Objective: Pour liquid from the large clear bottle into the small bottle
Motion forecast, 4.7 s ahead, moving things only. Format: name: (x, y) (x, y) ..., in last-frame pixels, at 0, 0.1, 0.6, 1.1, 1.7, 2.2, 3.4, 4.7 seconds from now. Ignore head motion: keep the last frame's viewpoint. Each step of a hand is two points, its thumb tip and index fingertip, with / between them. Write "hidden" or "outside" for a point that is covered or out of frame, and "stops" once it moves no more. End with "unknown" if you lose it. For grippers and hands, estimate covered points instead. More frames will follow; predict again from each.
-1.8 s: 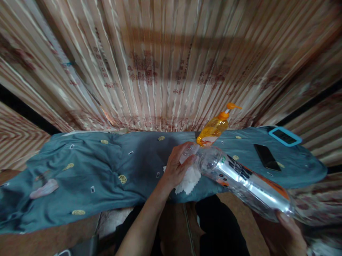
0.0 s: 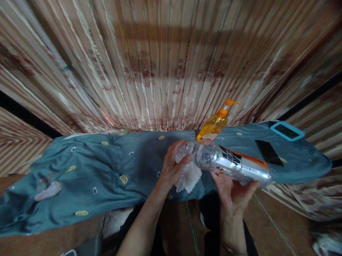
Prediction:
large clear bottle with silver and orange label: (232, 163) (232, 162) (228, 150) (244, 154) (251, 163) (258, 167) (250, 164) (261, 168)
small clear bottle with pink base: (183, 152) (182, 152) (183, 155) (185, 156) (185, 156) (186, 155) (190, 156) (191, 156)
left hand: (189, 154)/(186, 143) (189, 155)/(185, 143) (189, 162)/(181, 143) (194, 162)/(187, 149) (195, 163)/(186, 149) (195, 162)/(185, 149) (199, 162)/(190, 148) (200, 161)/(191, 148)
right hand: (261, 182)/(239, 155) (257, 178)/(238, 155) (252, 154)/(233, 147) (277, 167)/(256, 147) (281, 182)/(258, 154) (281, 185)/(265, 159) (280, 183)/(254, 156) (288, 190)/(266, 163)

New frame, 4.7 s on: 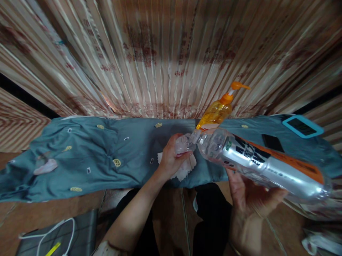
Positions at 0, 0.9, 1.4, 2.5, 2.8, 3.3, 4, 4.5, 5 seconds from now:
large clear bottle with silver and orange label: (259, 164) (263, 167) (265, 168) (267, 170) (268, 170) (263, 169) stops
right hand: (286, 190)/(266, 158) (286, 190)/(271, 159) (286, 191)/(271, 159) (291, 197)/(272, 158) (283, 191)/(269, 160) (277, 194)/(267, 163) (276, 196)/(264, 165) (276, 197)/(266, 164) (276, 197)/(264, 161)

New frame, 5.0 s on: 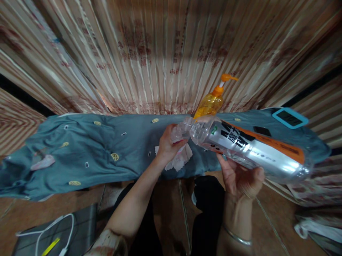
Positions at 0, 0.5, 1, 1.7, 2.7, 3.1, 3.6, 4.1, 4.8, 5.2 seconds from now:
large clear bottle with silver and orange label: (249, 149) (247, 149) (247, 147) (247, 148) (247, 149) (246, 148) (244, 147) (241, 146) (243, 150) (241, 149)

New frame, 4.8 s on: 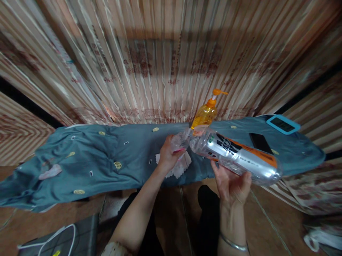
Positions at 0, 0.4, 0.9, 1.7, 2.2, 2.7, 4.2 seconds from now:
right hand: (249, 172)/(241, 151) (244, 170)/(238, 152) (243, 169)/(240, 150) stops

